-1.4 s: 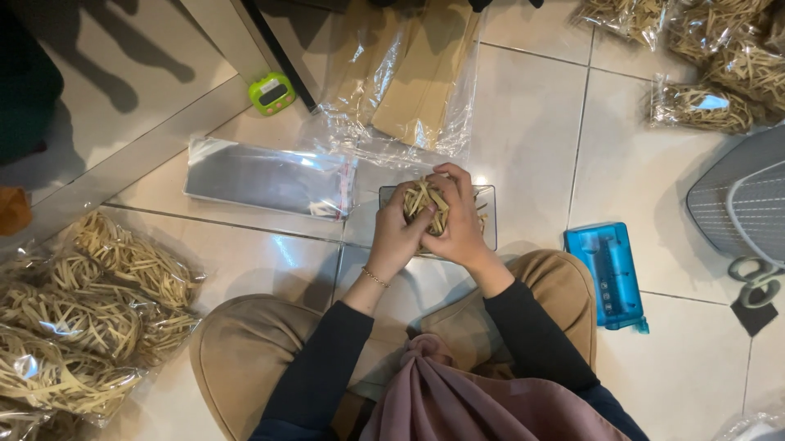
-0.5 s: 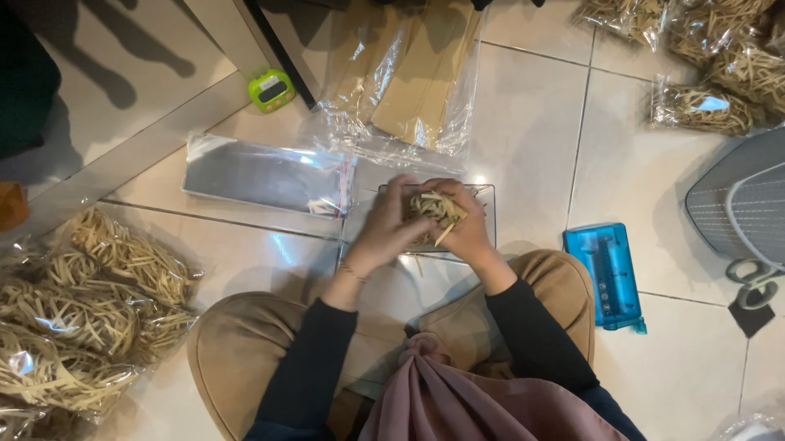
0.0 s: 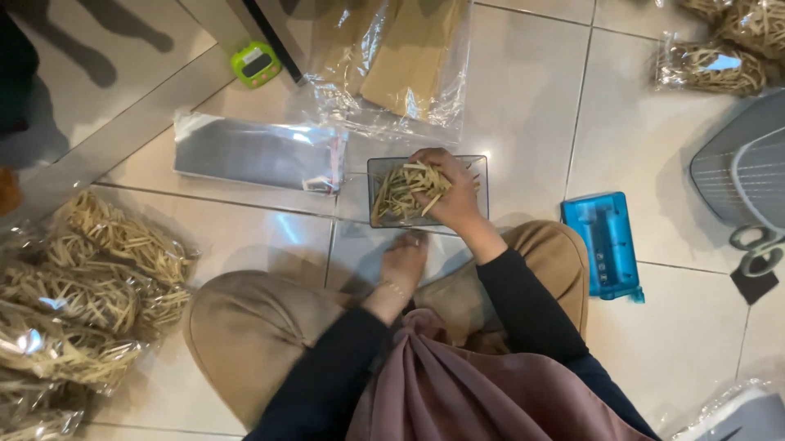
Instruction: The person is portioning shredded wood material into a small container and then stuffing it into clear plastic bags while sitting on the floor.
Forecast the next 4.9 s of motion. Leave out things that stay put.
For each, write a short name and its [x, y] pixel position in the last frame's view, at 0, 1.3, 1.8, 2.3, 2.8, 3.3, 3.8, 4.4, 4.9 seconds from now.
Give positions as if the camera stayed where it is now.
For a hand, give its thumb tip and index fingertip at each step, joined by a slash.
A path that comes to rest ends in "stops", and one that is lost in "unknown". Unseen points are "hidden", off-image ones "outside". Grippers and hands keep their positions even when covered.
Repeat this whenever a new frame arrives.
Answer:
bunch of tan shredded strips: [423, 185] [436, 183] [438, 188] [439, 191] [436, 189] [443, 190] [440, 190] [430, 196] [422, 200]
clear plastic bag: hidden hidden hidden [334, 164] [352, 175] [368, 149] [395, 160] [395, 156] [390, 156]
left hand: [418, 248]/[421, 242] [368, 180]/[370, 177] [332, 187]/[310, 161] [309, 142]/[322, 127] [347, 150]/[343, 147] [362, 152]/[368, 138] [388, 166]/[395, 175] [392, 171]/[390, 168] [378, 184]/[380, 175]
right hand: [411, 180]/[422, 164] [425, 187]/[433, 160] [430, 194]/[438, 168] [430, 195]/[438, 170] [427, 192]/[437, 170] [426, 188]/[438, 171] [421, 194]/[431, 150] [414, 195]/[421, 176] [406, 202]/[409, 183]

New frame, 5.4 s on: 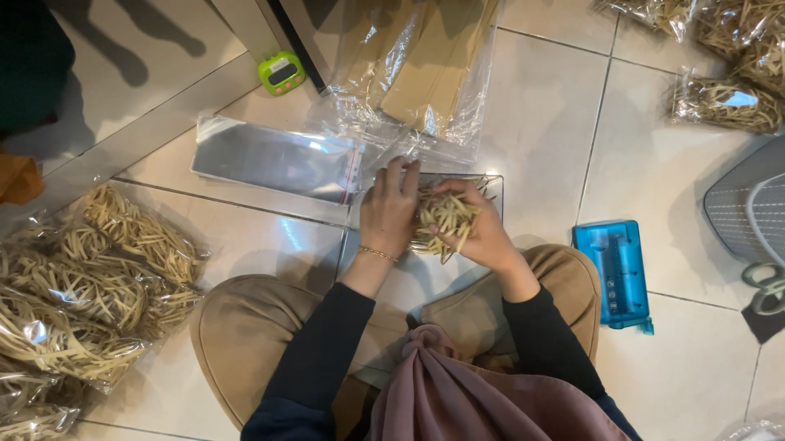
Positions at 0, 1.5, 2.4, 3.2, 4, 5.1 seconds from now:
bunch of tan shredded strips: [446, 217] [444, 204] [440, 200] [450, 196] [440, 196] [412, 189]
clear plastic bag: [412, 159] [428, 159] [431, 161] [435, 168] [416, 169] [399, 162]
left hand: [410, 189]/[414, 164] [438, 195]/[443, 177] [411, 186]/[415, 151] [445, 198]/[444, 173] [365, 167]/[365, 169] [407, 163]/[388, 145]
right hand: [429, 227]/[436, 189] [438, 214]/[447, 165] [434, 206]/[439, 187] [442, 190]/[447, 179] [452, 192]/[474, 174] [429, 204]/[429, 184]

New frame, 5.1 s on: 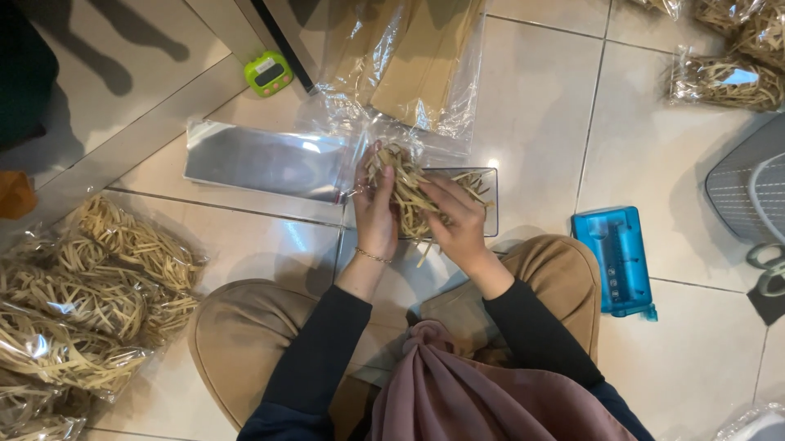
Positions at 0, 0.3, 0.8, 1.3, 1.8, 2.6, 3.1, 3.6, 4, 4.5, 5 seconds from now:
bunch of tan shredded strips: [402, 186] [414, 193] [400, 184] [410, 178] [419, 182] [418, 193] [393, 182] [396, 187] stops
clear plastic bag: [388, 159] [396, 162] [383, 156] [392, 155] [407, 155] [323, 132] [355, 157] [360, 160] [368, 156] [366, 153] [362, 150]
left hand: [395, 161]/[376, 143] [423, 174]/[392, 156] [398, 156]/[379, 150] [420, 171]/[391, 150] [459, 188]/[442, 213] [265, 167]/[275, 129] [378, 151]/[343, 151] [390, 160]/[356, 152] [392, 156]/[386, 156] [378, 148]/[383, 153] [381, 155]/[380, 161]
right hand: [420, 201]/[419, 181] [431, 195]/[444, 183] [399, 213]/[411, 175] [430, 192]/[432, 192] [436, 189]/[438, 182] [438, 195]/[444, 188] [439, 187]/[431, 164] [441, 196]/[428, 191] [448, 187]/[435, 178] [437, 196]/[437, 194] [438, 202]/[435, 203]

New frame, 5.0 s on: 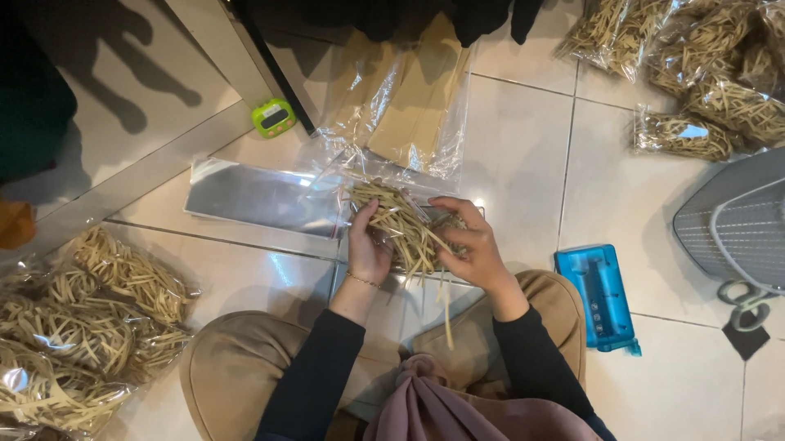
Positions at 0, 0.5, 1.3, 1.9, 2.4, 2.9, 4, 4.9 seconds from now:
bunch of tan shredded strips: [397, 222] [394, 221] [390, 214] [389, 217] [388, 216] [388, 210] [375, 206] [383, 210]
left hand: [380, 194]/[377, 200] [369, 192]/[372, 192] [372, 188]/[346, 183] [362, 190]/[347, 183] [366, 190]/[343, 185] [410, 210]/[374, 193] [402, 203]/[354, 180] [395, 201]/[346, 181]
right hand: [432, 239]/[429, 239] [429, 259]/[411, 246] [405, 246]/[413, 244] [408, 252]/[423, 245] [428, 232]/[428, 230] [423, 230]/[416, 233] [459, 262]/[438, 245] [432, 253]/[432, 247]

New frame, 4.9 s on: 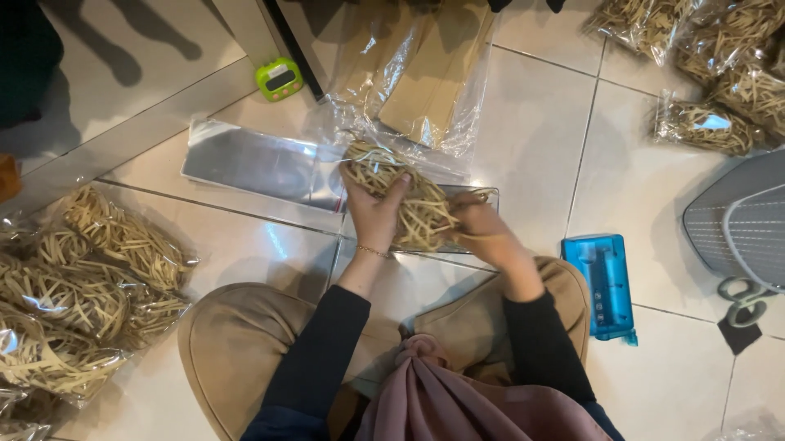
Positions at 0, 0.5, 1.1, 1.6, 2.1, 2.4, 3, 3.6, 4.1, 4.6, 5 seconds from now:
bunch of tan shredded strips: [392, 186] [403, 190] [410, 189] [392, 184] [392, 181] [393, 177] [395, 185] [397, 184] [384, 179] [402, 184] [372, 171]
clear plastic bag: [370, 165] [369, 165] [376, 164] [365, 163] [364, 158] [371, 160] [373, 164] [375, 163] [362, 159] [380, 160] [344, 157]
left hand: [406, 178]/[355, 153] [415, 176]/[366, 152] [430, 192]/[389, 155] [406, 176]/[358, 159] [393, 168]/[352, 163] [420, 185]/[378, 159] [430, 194]/[378, 161] [432, 198]/[379, 164] [396, 169]/[360, 163] [440, 193]/[387, 172] [380, 161]/[360, 160]
right hand: [440, 234]/[439, 227] [444, 209]/[447, 196] [445, 208]/[467, 182] [425, 210]/[428, 192] [434, 206]/[431, 205] [430, 213]/[423, 200] [441, 204]/[455, 204] [436, 201]/[441, 192] [431, 205]/[423, 187] [432, 207]/[434, 205] [413, 224]/[402, 198]

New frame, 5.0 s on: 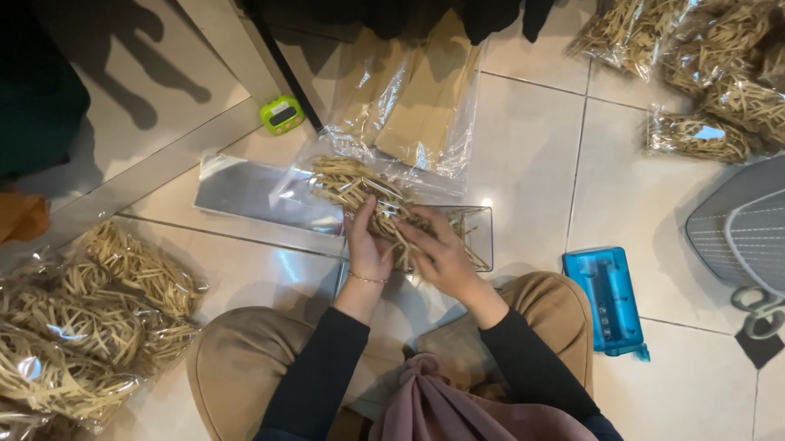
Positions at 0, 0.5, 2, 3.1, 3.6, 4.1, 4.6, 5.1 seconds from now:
bunch of tan shredded strips: [367, 196] [391, 202] [398, 230] [391, 193] [357, 187] stops
clear plastic bag: [340, 184] [362, 181] [334, 203] [361, 164] [306, 150] stops
left hand: [374, 186]/[357, 185] [420, 211]/[387, 188] [231, 175]/[240, 166] [435, 224]/[396, 190] [401, 204]/[355, 176] [400, 207]/[353, 175] [399, 208]/[353, 180] [400, 206]/[348, 179]
right hand: [406, 244]/[395, 220] [433, 223]/[442, 220] [432, 237]/[450, 234] [421, 229]/[452, 193] [435, 245]/[436, 197] [487, 225]/[479, 206] [442, 245]/[435, 205] [390, 270]/[409, 216]

